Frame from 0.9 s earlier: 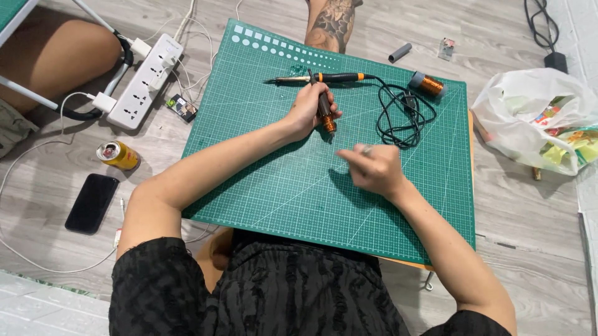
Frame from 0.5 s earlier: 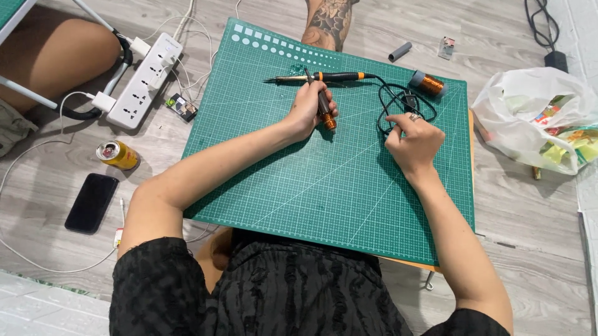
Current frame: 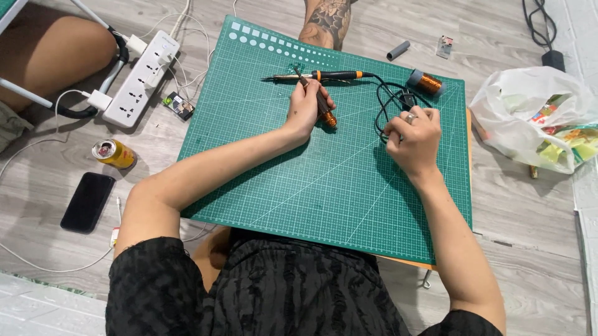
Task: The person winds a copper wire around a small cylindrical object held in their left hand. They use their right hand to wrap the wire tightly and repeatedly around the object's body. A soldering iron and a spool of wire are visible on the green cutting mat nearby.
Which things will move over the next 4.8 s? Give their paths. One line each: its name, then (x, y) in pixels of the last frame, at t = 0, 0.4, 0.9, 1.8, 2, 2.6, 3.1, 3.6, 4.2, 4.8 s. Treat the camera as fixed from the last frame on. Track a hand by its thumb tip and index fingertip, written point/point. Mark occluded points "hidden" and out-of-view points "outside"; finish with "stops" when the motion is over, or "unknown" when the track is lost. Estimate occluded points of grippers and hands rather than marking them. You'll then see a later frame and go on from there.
right hand: (399, 123)/(391, 134) (364, 152)/(362, 169) (416, 119)/(410, 121) (340, 136)/(339, 133) (340, 140)/(337, 140) (394, 116)/(385, 114) (381, 130)/(362, 108) (349, 131)/(339, 128) (379, 133)/(370, 136) (376, 126)/(370, 103)

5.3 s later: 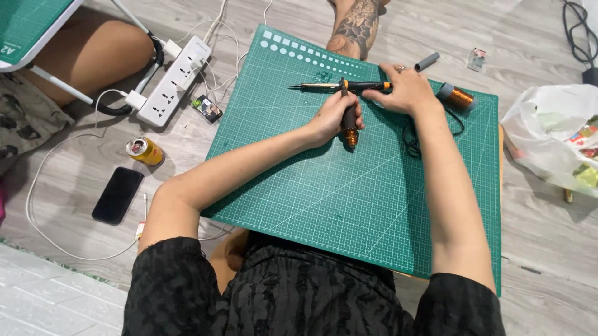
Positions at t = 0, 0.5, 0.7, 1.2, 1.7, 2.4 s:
dark cylindrical rod with copper wire coil: (349, 120) (345, 117) (346, 118) (355, 116) (364, 146) (369, 147)
left hand: (353, 96)/(358, 102) (346, 92)/(350, 97) (349, 92)/(353, 98) (356, 89)/(359, 94) (380, 124)/(381, 133) (379, 152)/(392, 133)
right hand: (367, 94)/(383, 65) (361, 93)/(379, 63) (362, 93)/(379, 62) (371, 91)/(384, 53) (384, 137)/(383, 123) (383, 153)/(376, 144)

